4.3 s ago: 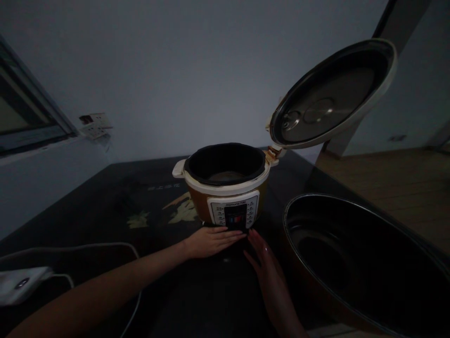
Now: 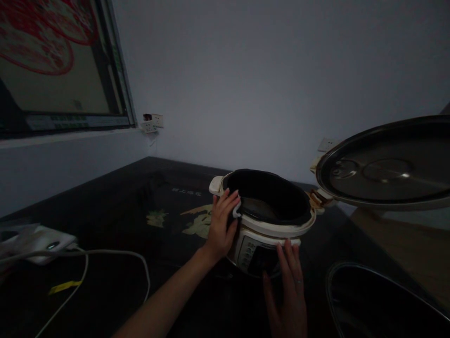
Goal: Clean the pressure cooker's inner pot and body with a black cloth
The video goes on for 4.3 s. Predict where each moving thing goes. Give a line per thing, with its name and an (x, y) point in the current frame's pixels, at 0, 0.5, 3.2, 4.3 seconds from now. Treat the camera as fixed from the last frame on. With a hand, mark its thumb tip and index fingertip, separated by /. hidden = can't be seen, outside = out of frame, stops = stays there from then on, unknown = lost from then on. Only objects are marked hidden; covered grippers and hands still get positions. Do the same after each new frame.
black cloth with white edge: (234, 212) (218, 177) hidden (269, 186)
left hand: (234, 219)/(238, 198) (224, 177)/(226, 170) unknown

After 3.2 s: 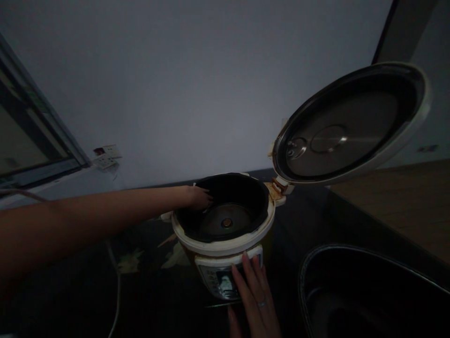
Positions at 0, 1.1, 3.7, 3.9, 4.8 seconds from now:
black cloth with white edge: hidden (234, 188) (257, 209) (257, 209) (242, 224)
right hand: (238, 301)/(234, 271) (237, 293)/(235, 271) (237, 301)/(232, 272) (240, 299)/(231, 272) (292, 336)/(262, 273)

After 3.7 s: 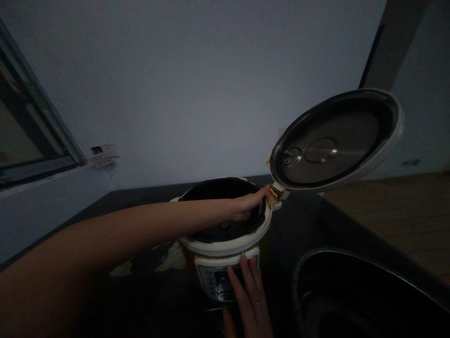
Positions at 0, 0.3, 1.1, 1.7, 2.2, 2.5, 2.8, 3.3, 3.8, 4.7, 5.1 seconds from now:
black cloth with white edge: (255, 212) (254, 212) (241, 225) (240, 231) (246, 194) (222, 190) (223, 190) (260, 201) (229, 183) (235, 232) (213, 207)
left hand: (270, 186)/(280, 204) (269, 188)/(280, 204) (248, 244)/(247, 228) (214, 242)/(224, 233) (210, 252)/(218, 237) (207, 247)/(215, 240) (209, 248)/(215, 242) (206, 247)/(216, 241) (208, 248)/(219, 236) (175, 220)/(186, 202) (168, 215)/(181, 204)
right hand: (233, 301)/(230, 271) (235, 299)/(229, 271) (287, 319)/(261, 267) (228, 231)/(243, 242) (257, 210)/(255, 215) (232, 199)/(225, 207) (234, 199)/(227, 208) (255, 192)/(257, 199) (238, 194)/(232, 200) (236, 237)/(241, 246) (216, 211)/(213, 212)

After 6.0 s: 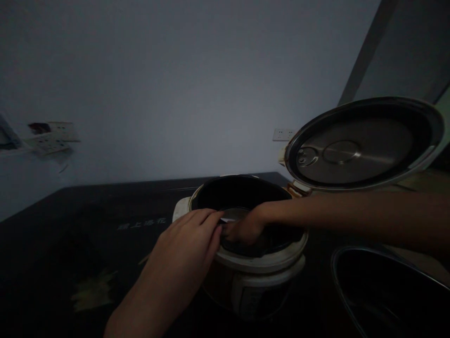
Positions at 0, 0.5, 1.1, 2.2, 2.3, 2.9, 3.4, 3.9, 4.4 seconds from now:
black cloth with white edge: (231, 231) (231, 225) (231, 220) (249, 223) (250, 223) (255, 224) (242, 232) (256, 186) (301, 223)
left hand: (216, 226)/(223, 215) (217, 228)/(225, 218) (218, 227)/(226, 216) (218, 230)/(224, 217) (217, 230)/(223, 216) (213, 228)/(216, 209) (219, 231)/(221, 211) (228, 230)/(233, 209) (280, 226)/(276, 207)

